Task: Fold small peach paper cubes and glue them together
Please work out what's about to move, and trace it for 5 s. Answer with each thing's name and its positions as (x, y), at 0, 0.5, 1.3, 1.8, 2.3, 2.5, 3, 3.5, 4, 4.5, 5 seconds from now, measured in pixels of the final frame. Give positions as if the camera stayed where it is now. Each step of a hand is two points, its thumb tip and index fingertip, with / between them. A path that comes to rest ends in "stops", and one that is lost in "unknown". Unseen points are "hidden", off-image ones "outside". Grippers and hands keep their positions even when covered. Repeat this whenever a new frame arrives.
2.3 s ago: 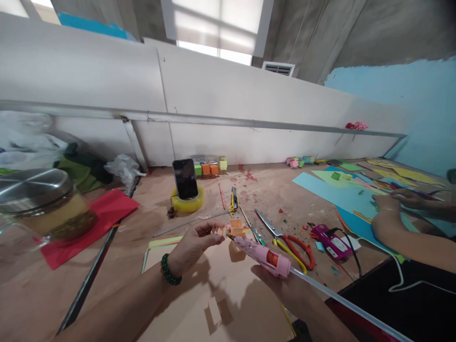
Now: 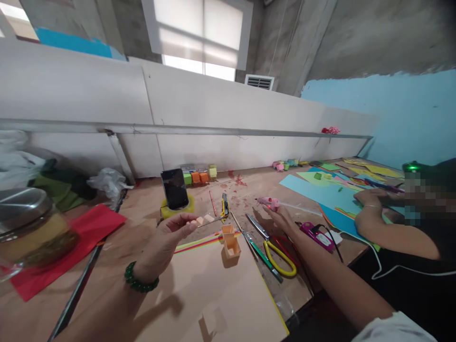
zigzag-folded peach paper strip: (204, 219) (201, 217) (208, 252) (200, 252) (205, 259) (205, 257) (214, 270) (215, 280) (213, 288) (216, 289) (211, 290)
larger peach paper cube: (231, 251) (231, 251) (218, 291) (219, 290) (219, 290) (219, 290) (219, 290) (219, 290) (219, 290) (219, 290) (215, 289)
thin wooden stick: (242, 234) (242, 234) (242, 234) (242, 234) (248, 233) (258, 230) (285, 257) (277, 249) (278, 258) (253, 275) (249, 273)
left hand: (201, 224)/(197, 220) (200, 223)/(186, 222) (211, 254)/(216, 248) (208, 255)/(206, 255) (215, 253)/(214, 263) (216, 253)/(215, 262) (215, 257)/(210, 274) (219, 265)/(204, 281) (221, 271)/(207, 287) (218, 275)/(208, 290) (219, 308)/(216, 282)

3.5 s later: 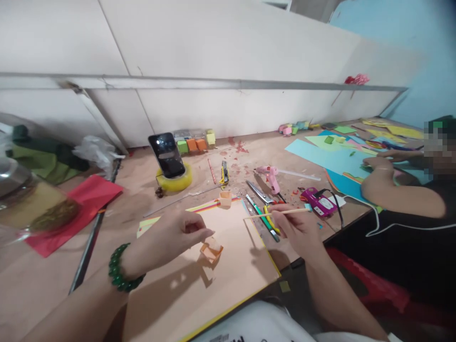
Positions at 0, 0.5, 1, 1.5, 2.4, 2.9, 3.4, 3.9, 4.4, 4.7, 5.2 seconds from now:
zigzag-folded peach paper strip: (209, 242) (208, 249) (213, 249) (208, 249) (210, 251) (209, 251) (203, 223) (208, 213) (192, 217) (194, 213) (196, 207)
larger peach paper cube: (212, 253) (212, 253) (212, 253) (210, 250) (214, 253) (212, 253) (215, 221) (222, 204) (210, 217) (196, 208) (181, 196)
thin wooden stick: (275, 214) (277, 223) (249, 240) (245, 238) (243, 251) (247, 248) (225, 243) stops
left hand: (214, 230)/(200, 243) (216, 234)/(203, 247) (214, 237)/(204, 250) (216, 264)/(213, 242) (210, 257)/(208, 253) (208, 258)/(210, 252) (210, 227)/(215, 215) (220, 231)/(217, 190) (215, 235)/(221, 222) (210, 221)/(215, 210) (198, 209)/(196, 194)
right hand: (273, 211)/(267, 214) (270, 223)/(260, 231) (235, 245)/(229, 253) (228, 244)/(224, 250) (227, 254)/(224, 259) (237, 252)/(230, 256) (248, 229)/(235, 212) (228, 218)/(229, 199) (230, 214)/(215, 201) (235, 202)/(231, 184) (269, 189)/(273, 193)

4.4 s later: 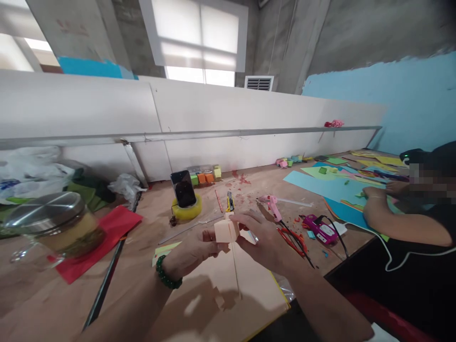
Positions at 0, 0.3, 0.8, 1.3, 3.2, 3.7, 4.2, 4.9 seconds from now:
pink hot glue gun: (272, 206) (272, 206) (272, 206) (272, 198) hidden (275, 189) (273, 197) (269, 207)
zigzag-folded peach paper strip: (209, 236) (210, 232) (213, 227) (215, 221) (218, 222) (212, 221) (207, 218) (230, 230)
larger peach paper cube: (225, 231) (215, 225) (205, 216) (200, 212) (198, 212) (198, 213) (194, 209) (213, 223)
left hand: (228, 250)/(231, 241) (224, 238)/(226, 231) (214, 228)/(212, 217) (210, 223)/(210, 216) (209, 222)/(204, 213) (210, 223)/(208, 214) (206, 220)/(205, 212) (226, 231)/(226, 223)
right hand: (239, 233)/(227, 221) (242, 223)/(238, 208) (272, 216)/(277, 220) (267, 199)/(268, 198) unknown

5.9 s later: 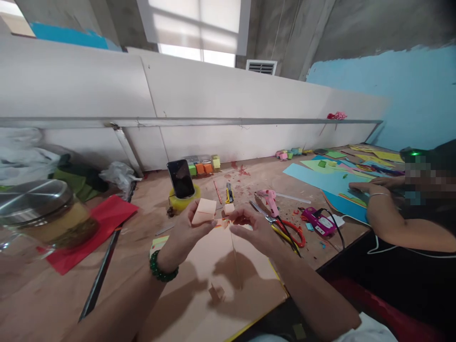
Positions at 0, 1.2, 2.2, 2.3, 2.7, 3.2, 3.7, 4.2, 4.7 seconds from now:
larger peach paper cube: (204, 212) (204, 219) (195, 233) (188, 228) (182, 226) (202, 242) (214, 251) stops
smaller peach paper cube: (229, 209) (213, 264) (219, 259) (218, 260) (220, 259) stops
thin wooden stick: (236, 258) (236, 258) (236, 258) (236, 258) (236, 258) (242, 250) (242, 250) (243, 250) (275, 237)
left hand: (219, 220)/(210, 209) (209, 230)/(208, 221) (209, 240)/(204, 237) (204, 233)/(198, 231) (198, 230)/(193, 227) (213, 248)/(208, 241) (215, 262)/(218, 253) (216, 262)/(218, 252) (218, 261)/(221, 256)
right hand: (230, 223)/(232, 218) (224, 271)/(211, 248) (233, 263)/(225, 266) (227, 267)/(225, 268) (227, 266)/(225, 266) (255, 254)/(246, 259) (248, 263)/(245, 263) (245, 260)/(248, 262) (278, 244)/(277, 241)

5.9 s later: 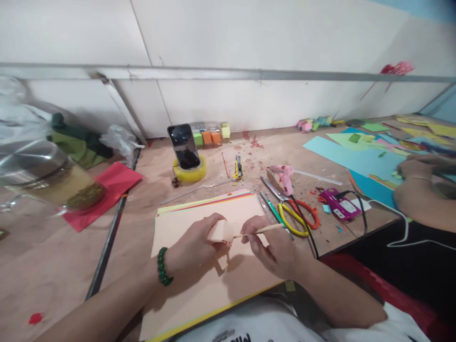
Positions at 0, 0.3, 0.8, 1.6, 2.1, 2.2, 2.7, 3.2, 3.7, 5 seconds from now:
larger peach paper cube: (222, 231) (221, 231) (215, 223) (195, 219) (202, 217) (203, 218) (201, 220) (202, 221) stops
smaller peach paper cube: (226, 244) (226, 244) (222, 235) (205, 230) (210, 225) (211, 223) (210, 223) (213, 221) (215, 219) (218, 217)
thin wooden stick: (258, 231) (255, 227) (338, 248) (238, 202) stops
left hand: (223, 244)/(226, 233) (223, 244)/(227, 233) (225, 239)/(218, 226) (204, 219)/(214, 214) (195, 206)/(215, 217) (196, 207)/(211, 223) (192, 208)/(210, 224) (202, 213)/(215, 212) (216, 231)/(217, 213) (217, 228)/(213, 212)
right hand: (252, 233)/(249, 238) (250, 233)/(245, 238) (300, 240)/(300, 236) (218, 234)/(207, 220) (221, 231)/(215, 213) (221, 230)/(218, 211) (220, 227)/(213, 211) (222, 223)/(215, 207) (223, 222)/(215, 207) (221, 219)/(215, 202)

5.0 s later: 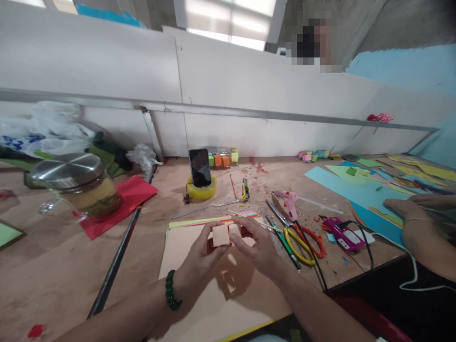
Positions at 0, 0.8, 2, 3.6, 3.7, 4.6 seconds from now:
left hand: (233, 243)/(228, 229) (231, 244)/(226, 228) (229, 242)/(224, 225) (230, 243)/(214, 213) (229, 243)/(214, 214) (224, 231)/(218, 217)
right hand: (234, 236)/(229, 220) (233, 235)/(228, 222) (233, 239)/(226, 222) (228, 245)/(224, 224) (226, 247)/(224, 224) (228, 249)/(226, 222)

